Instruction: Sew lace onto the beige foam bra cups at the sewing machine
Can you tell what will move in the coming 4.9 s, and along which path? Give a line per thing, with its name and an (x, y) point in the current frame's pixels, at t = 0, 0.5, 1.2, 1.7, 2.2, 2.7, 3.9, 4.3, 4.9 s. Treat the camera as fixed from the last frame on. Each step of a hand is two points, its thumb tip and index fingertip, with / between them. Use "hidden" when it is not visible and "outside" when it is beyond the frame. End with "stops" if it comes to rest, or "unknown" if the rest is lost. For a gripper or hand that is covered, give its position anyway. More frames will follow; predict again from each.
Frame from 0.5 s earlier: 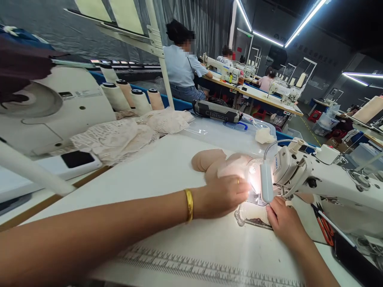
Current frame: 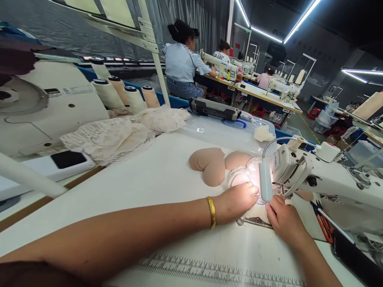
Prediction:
cream lace bra with foam cups: (244, 179) (244, 180) (186, 245) outside outside outside outside (221, 262) (218, 263)
black thread snips: hidden hidden (297, 258) (297, 258) (297, 258) (297, 258) (287, 244) (285, 236) (258, 225)
right hand: (269, 205)/(263, 200) (270, 205)/(263, 201) (240, 235)/(237, 224) (195, 268)/(200, 274) outside/(207, 283) outside/(212, 276) (276, 235)/(278, 221) (286, 234)/(281, 228) (253, 224)/(254, 207)

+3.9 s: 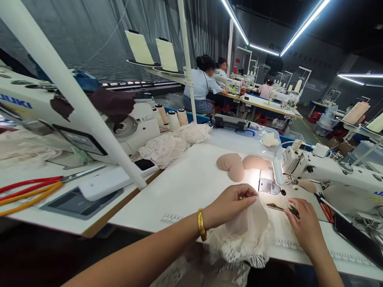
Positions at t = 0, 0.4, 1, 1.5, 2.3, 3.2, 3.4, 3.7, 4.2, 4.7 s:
cream lace bra with foam cups: (244, 235) (251, 223) (250, 222) (250, 224) (247, 226) (248, 232) (247, 226) stops
black thread snips: (294, 212) (292, 208) (273, 199) (271, 196) (274, 203) (283, 201) (274, 206) (272, 203) (271, 202) hidden
left hand: (258, 200)/(256, 203) (265, 193)/(265, 195) (267, 193)/(265, 196) (267, 194)/(264, 198) (264, 195)/(263, 199) (264, 202)/(263, 205) (265, 195)/(263, 198) stops
right hand: (286, 210)/(287, 203) (294, 210)/(290, 208) (269, 203)/(268, 192) (271, 205)/(264, 193) (270, 207)/(270, 194) (278, 206)/(282, 193) (271, 208)/(276, 194) (268, 205)/(269, 193) (267, 206)/(266, 194) (267, 206)/(263, 193)

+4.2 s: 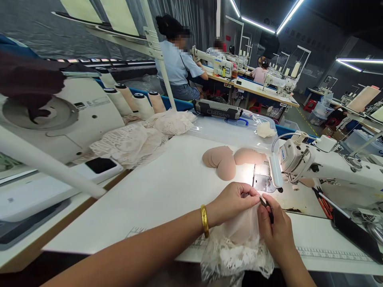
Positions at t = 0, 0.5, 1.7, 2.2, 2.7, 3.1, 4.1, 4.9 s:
cream lace bra with foam cups: (239, 239) (239, 241) (240, 241) (240, 242) (240, 247) (241, 244) (243, 245) (239, 240)
black thread snips: (268, 210) hidden (271, 218) (272, 214) (263, 210) (278, 216) (313, 220) (270, 216)
left hand: (261, 199)/(261, 203) (260, 200)/(259, 204) (257, 204)/(259, 206) (260, 203)/(261, 206) (255, 208)/(258, 213) (258, 206)/(259, 209) (255, 207)/(256, 210) (258, 203)/(259, 207)
right hand: (264, 210)/(262, 196) (263, 210)/(258, 195) (264, 220)/(258, 208) (261, 210)/(263, 205) (263, 206)/(262, 205) (270, 215)/(272, 202) (292, 225)/(302, 210) (263, 213)/(259, 199)

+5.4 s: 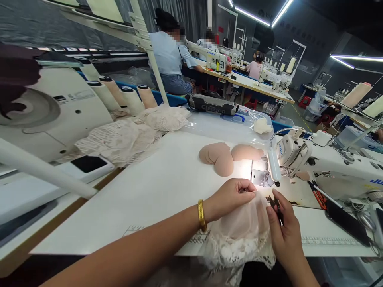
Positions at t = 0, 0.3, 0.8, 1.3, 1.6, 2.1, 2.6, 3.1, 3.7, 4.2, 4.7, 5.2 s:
cream lace bra with foam cups: (241, 234) (239, 233) (242, 236) (243, 238) (242, 243) (240, 247) (242, 247) (243, 249) (249, 239) (224, 276) outside outside
black thread snips: (277, 209) (269, 208) (300, 201) (277, 208) (284, 218) (272, 225) (282, 236) (278, 244) (289, 219) (308, 209) stops
left hand: (256, 197)/(255, 200) (257, 197)/(258, 200) (254, 202)/(255, 204) (260, 202)/(260, 204) (258, 203)/(265, 207) (260, 210)/(263, 216) (259, 214)/(266, 217) (260, 217)/(265, 221) (260, 204)/(261, 209) (237, 262)/(236, 243) outside (143, 162)/(145, 156)
right hand: (272, 213)/(273, 194) (263, 208)/(263, 191) (286, 206)/(289, 192) (264, 204)/(265, 208) (271, 213)/(270, 207) (272, 224)/(265, 219) (271, 220)/(269, 216) (272, 223)/(267, 228) (281, 212)/(278, 205) (271, 239)/(270, 232) outside unknown

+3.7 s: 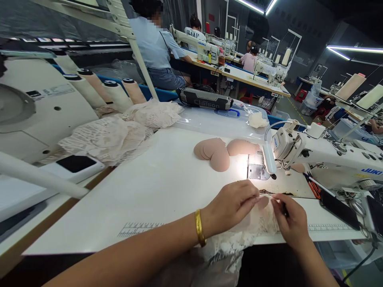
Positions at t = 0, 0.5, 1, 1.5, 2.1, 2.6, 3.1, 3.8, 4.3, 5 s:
cream lace bra with foam cups: (245, 230) (230, 244) (202, 282) (201, 284) (201, 286) outside (198, 265) stops
black thread snips: (284, 209) (302, 199) (302, 199) (302, 199) (302, 199) (302, 199) (298, 189) (239, 200) (299, 187) (299, 187)
cream lace piece: hidden hidden hidden hidden hidden hidden hidden (222, 218) (228, 194) (226, 216)
cream lace piece: hidden hidden hidden hidden hidden hidden hidden (196, 241) (143, 160) (143, 160)
left hand: (255, 196)/(256, 202) (233, 251)/(232, 233) outside (133, 159)/(136, 154) (118, 144)/(130, 144) (232, 268)/(236, 229) unknown
right hand: (276, 203)/(274, 197) (267, 228)/(265, 222) outside unknown

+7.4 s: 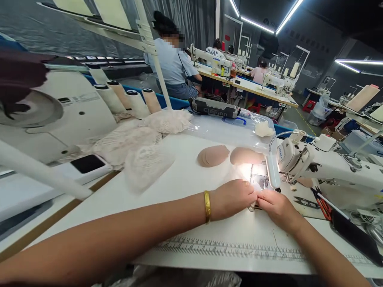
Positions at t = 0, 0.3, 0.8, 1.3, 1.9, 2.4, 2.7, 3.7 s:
beige foam bra cup: (251, 199) (254, 198) (257, 198) (258, 197) (259, 193) (257, 187) (250, 171) (241, 235)
cream lace piece: (242, 179) (234, 181) (236, 180) (237, 177) (250, 170) (249, 170) (247, 166) (234, 219)
left hand: (244, 200)/(242, 207) (247, 199)/(243, 207) (250, 200)/(250, 205) (254, 200)/(251, 204) (261, 189)/(258, 193) (261, 186)/(258, 189) (255, 181)/(258, 183) (236, 206)/(244, 204)
right hand: (261, 202)/(253, 203) (271, 203)/(258, 201) (271, 204)/(259, 205) (270, 204)/(260, 200) (273, 195)/(266, 197) (272, 196)/(263, 192) (272, 196)/(266, 196) (259, 225)/(263, 207)

